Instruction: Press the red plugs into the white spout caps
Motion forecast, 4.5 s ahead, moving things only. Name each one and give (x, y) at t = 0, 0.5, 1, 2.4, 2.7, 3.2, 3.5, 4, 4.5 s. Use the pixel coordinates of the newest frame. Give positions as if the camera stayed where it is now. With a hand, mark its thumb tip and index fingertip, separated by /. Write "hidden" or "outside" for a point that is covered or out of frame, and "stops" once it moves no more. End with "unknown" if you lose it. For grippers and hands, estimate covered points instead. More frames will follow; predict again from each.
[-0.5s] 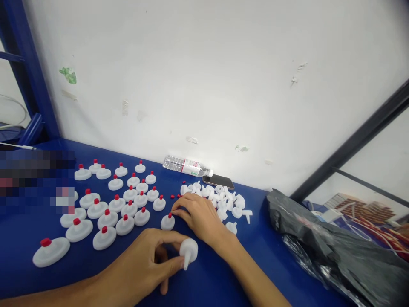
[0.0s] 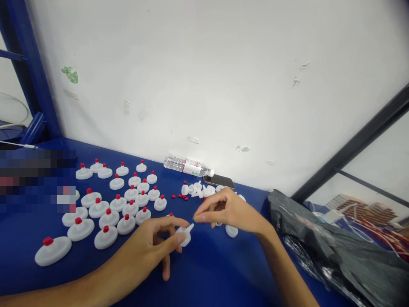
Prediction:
white spout cap: (185, 235) (183, 230) (184, 226) (178, 211) stops
small red plug: hidden hidden (187, 212) (180, 204) stops
white spout cap: hidden hidden hidden hidden hidden (213, 192) (212, 195) (188, 237) hidden
left hand: (192, 229)/(189, 227) (188, 227)/(190, 225) (184, 218)/(185, 216) (188, 241)/(187, 250) (190, 242)/(187, 251) (187, 243)/(186, 251) (186, 242)/(186, 250) (196, 247)/(193, 228) (193, 247)/(188, 259)
right hand: (194, 220)/(194, 220) (185, 222)/(187, 218) (184, 216)/(187, 214) (213, 205)/(217, 203) (212, 204)/(216, 202) (213, 195)/(210, 191) (212, 200)/(213, 195) (194, 248)/(188, 221) (193, 206)/(195, 213)

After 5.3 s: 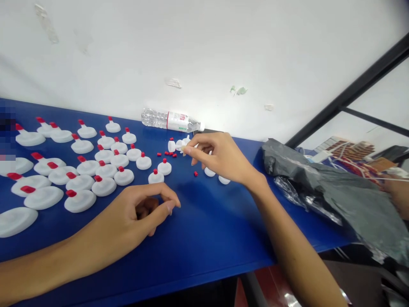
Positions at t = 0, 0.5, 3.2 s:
right hand: (183, 147)/(186, 159) (182, 146)/(187, 157) (199, 134)/(201, 147)

